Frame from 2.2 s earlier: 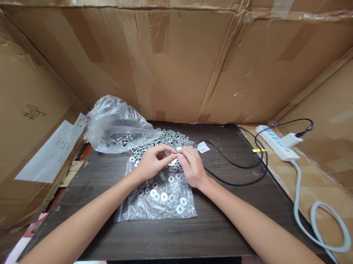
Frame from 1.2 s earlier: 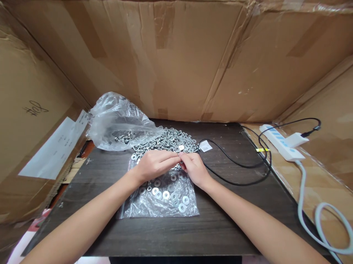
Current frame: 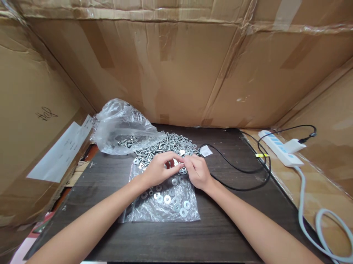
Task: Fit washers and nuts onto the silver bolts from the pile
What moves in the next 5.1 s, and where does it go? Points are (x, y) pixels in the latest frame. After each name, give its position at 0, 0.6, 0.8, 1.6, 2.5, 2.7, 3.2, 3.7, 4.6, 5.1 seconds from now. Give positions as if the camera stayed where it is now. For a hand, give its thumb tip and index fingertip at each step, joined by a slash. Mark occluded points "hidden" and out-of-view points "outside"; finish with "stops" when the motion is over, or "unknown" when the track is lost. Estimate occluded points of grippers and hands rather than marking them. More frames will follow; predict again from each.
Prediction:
left hand: (182, 164)/(183, 163) (180, 169)/(185, 167) (178, 158)/(179, 157) (180, 161)/(180, 163) (181, 167)/(184, 165) (179, 166)/(183, 165) (178, 162)/(179, 162) (181, 168)/(185, 167) (182, 165)/(183, 165) (178, 166)/(182, 165)
right hand: (185, 158)/(189, 171) (181, 157)/(186, 175) (185, 155)/(185, 166) (184, 163)/(184, 163) (182, 156)/(187, 173) (181, 155)/(186, 173) (181, 160)/(182, 166) (184, 156)/(188, 175) (182, 160)/(187, 172) (181, 156)/(185, 174)

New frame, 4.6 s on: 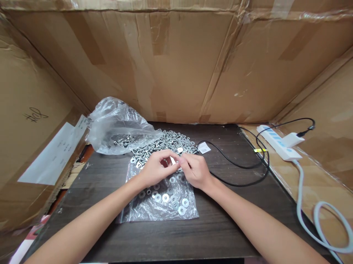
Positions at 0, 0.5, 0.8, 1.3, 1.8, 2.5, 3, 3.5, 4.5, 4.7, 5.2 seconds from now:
left hand: (179, 163)/(180, 163) (175, 165)/(179, 163) (176, 165)/(179, 163) (176, 162)/(178, 161) (177, 166)/(179, 164) (176, 160)/(176, 160) (176, 164)/(179, 162) (177, 166)/(180, 165) (174, 158)/(174, 157) stops
right hand: (179, 158)/(184, 170) (178, 154)/(182, 172) (176, 154)/(181, 172) (177, 162)/(179, 162) (177, 155)/(183, 173) (176, 160)/(177, 162) (179, 155)/(185, 172) (179, 155)/(184, 174) (180, 160)/(178, 157) stops

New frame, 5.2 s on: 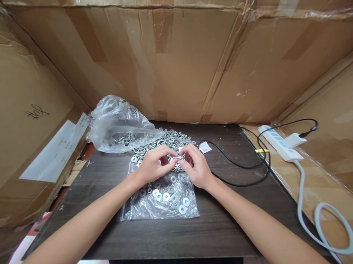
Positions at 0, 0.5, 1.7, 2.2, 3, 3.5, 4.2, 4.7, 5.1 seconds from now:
right hand: (180, 160)/(180, 158) (181, 154)/(184, 169) (182, 152)/(184, 171) (179, 161)/(180, 164) (182, 152)/(182, 167) (182, 154)/(185, 170) (181, 150)/(182, 170) (177, 160)/(179, 164) (181, 155)/(184, 169)

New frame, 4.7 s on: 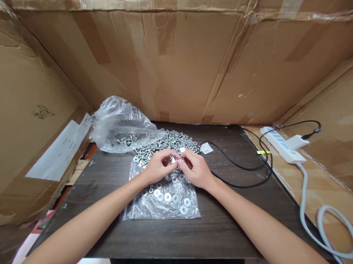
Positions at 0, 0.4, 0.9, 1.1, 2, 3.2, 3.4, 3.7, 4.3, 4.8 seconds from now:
silver bolt with washer and nut: (179, 160) (181, 162) (179, 158) (179, 159) (180, 157) (180, 155) (180, 159) (182, 157) (184, 154) (184, 160)
right hand: (179, 161)/(181, 164) (183, 156)/(186, 169) (181, 157)/(180, 162) (179, 159)/(180, 161) (181, 161)/(180, 159) (182, 157)/(182, 161) (178, 163)/(180, 163) (183, 154)/(187, 169) (188, 150)/(184, 162) (185, 153)/(189, 170)

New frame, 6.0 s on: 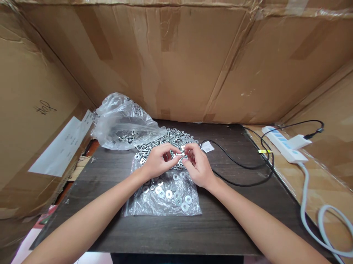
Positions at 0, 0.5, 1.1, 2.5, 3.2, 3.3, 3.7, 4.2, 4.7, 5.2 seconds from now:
left hand: (180, 156)/(180, 155) (182, 164)/(188, 162) (184, 159)/(185, 159) (184, 162)/(183, 163) (181, 161)/(185, 159) (181, 162)/(185, 160) (182, 156)/(183, 155) (184, 159)/(186, 160) (180, 162)/(186, 160) (183, 160)/(183, 159)
right hand: (184, 159)/(183, 152) (185, 151)/(189, 171) (182, 159)/(187, 161) (179, 165)/(182, 162) (183, 150)/(189, 169) (181, 151)/(188, 170) (185, 150)/(186, 167) (184, 155)/(188, 164) (181, 151)/(188, 166) (183, 156)/(188, 164)

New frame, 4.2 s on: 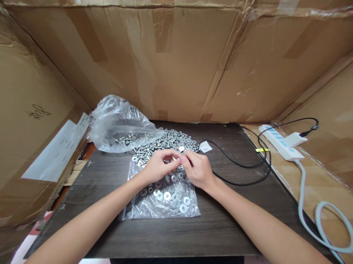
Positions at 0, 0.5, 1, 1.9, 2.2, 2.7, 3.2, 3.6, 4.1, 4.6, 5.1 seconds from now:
silver bolt with washer and nut: (181, 157) (181, 158) (181, 159) (180, 153) (179, 151) (179, 144) (178, 136) (178, 129) (178, 129) (179, 132) (179, 134)
left hand: (182, 161)/(183, 162) (177, 163)/(183, 162) (180, 162)/(181, 160) (180, 160)/(183, 159) (178, 153)/(179, 152) (176, 133)/(177, 133) (178, 135)/(181, 136) (178, 130)/(176, 132) (178, 131)/(176, 135) (178, 132)/(179, 136) (176, 135)/(180, 134)
right hand: (182, 157)/(185, 166) (178, 152)/(185, 167) (180, 157)/(185, 165) (184, 150)/(187, 164) (180, 152)/(180, 155) (176, 127)/(183, 141) (177, 128)/(186, 141) (179, 124)/(186, 139) (179, 131)/(179, 131) (177, 136)/(180, 134) (178, 123)/(187, 142)

